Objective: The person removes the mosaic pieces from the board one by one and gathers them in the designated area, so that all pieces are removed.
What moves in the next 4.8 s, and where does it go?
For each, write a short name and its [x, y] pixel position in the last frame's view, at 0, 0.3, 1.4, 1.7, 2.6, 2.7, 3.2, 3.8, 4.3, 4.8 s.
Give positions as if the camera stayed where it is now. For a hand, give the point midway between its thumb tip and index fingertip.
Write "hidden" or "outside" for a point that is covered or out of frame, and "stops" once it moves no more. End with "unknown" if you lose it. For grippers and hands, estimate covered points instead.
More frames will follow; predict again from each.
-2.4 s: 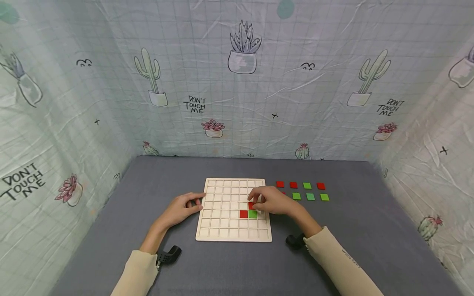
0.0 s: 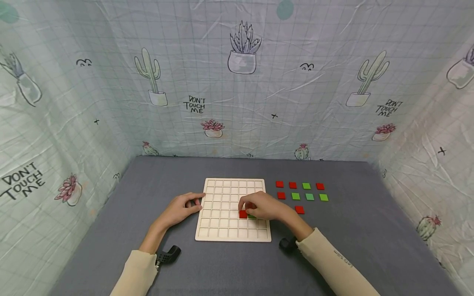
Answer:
red square mosaic tile: [243, 214] [243, 214] [281, 199] [293, 199] [314, 208] stops
right hand: [241, 212] [241, 212] [279, 197] [293, 198] [314, 205] [314, 207] [314, 209] stops

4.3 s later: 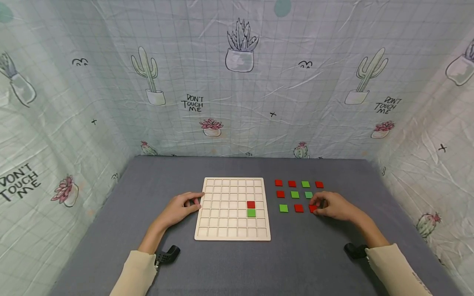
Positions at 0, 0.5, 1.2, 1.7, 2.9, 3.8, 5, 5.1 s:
right hand: [311, 211] [311, 210] [291, 198] [263, 196] [248, 206] stops

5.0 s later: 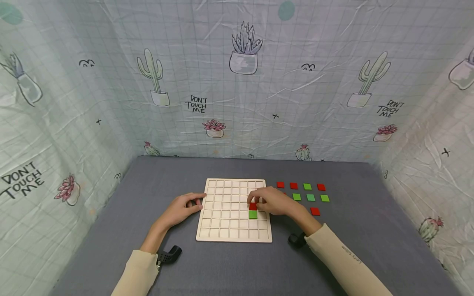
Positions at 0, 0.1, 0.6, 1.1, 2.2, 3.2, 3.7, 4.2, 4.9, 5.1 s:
red square mosaic tile: [253, 206] [253, 206] [253, 205] [263, 201] [304, 199] [329, 208] stops
right hand: [251, 206] [251, 205] [252, 204] [262, 199] [304, 197] [327, 205] [328, 209] stops

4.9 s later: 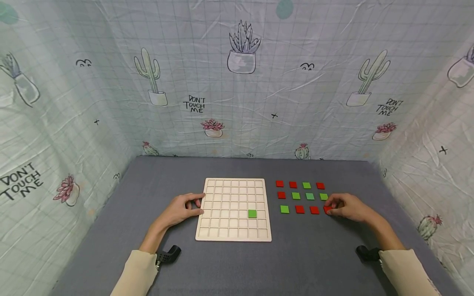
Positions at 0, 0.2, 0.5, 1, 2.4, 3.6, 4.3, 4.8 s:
right hand: [326, 211] [326, 211] [326, 209] [312, 199] [251, 212] [250, 216] [250, 211] [260, 209]

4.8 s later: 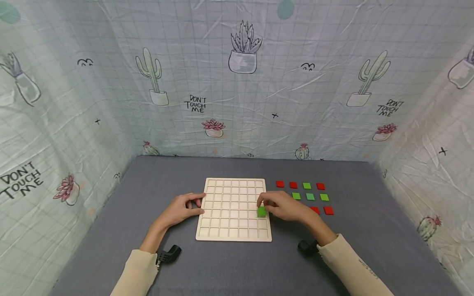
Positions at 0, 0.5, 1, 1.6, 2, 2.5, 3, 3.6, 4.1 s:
green square mosaic tile: [261, 211] [282, 214] [288, 221] stops
right hand: [260, 209] [280, 212] [287, 219] [287, 223] [287, 223] [285, 227] [285, 226] [287, 218] [287, 216]

